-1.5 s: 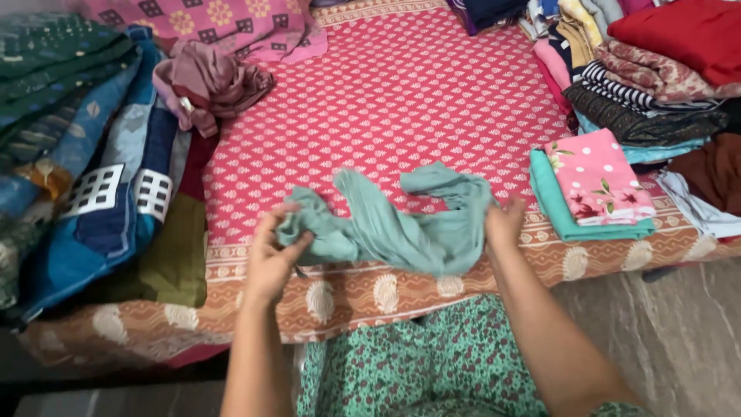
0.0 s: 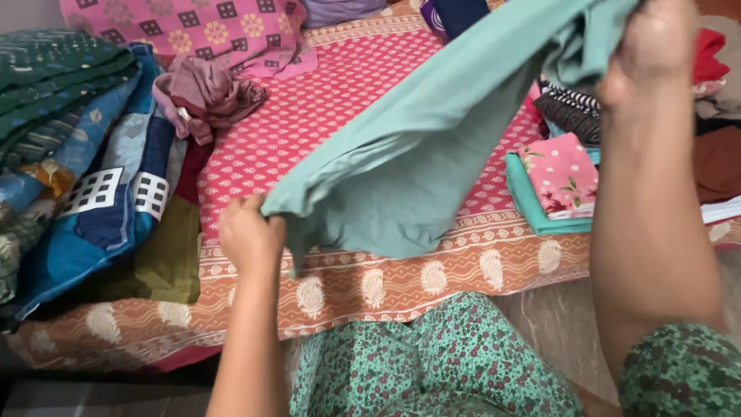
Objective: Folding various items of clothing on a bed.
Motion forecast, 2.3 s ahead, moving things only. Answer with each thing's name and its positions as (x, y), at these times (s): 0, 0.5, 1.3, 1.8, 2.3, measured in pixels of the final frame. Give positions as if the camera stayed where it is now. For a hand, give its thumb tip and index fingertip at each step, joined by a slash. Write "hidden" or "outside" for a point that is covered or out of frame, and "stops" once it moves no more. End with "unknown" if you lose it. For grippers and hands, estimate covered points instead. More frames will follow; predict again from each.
sage green shirt: (423, 145) (360, 32) (386, 222) (384, 202) (381, 187)
left hand: (277, 210)/(270, 198) (188, 93)/(197, 58) (328, 247)/(319, 225) (339, 251)/(323, 229) (340, 243)/(316, 223)

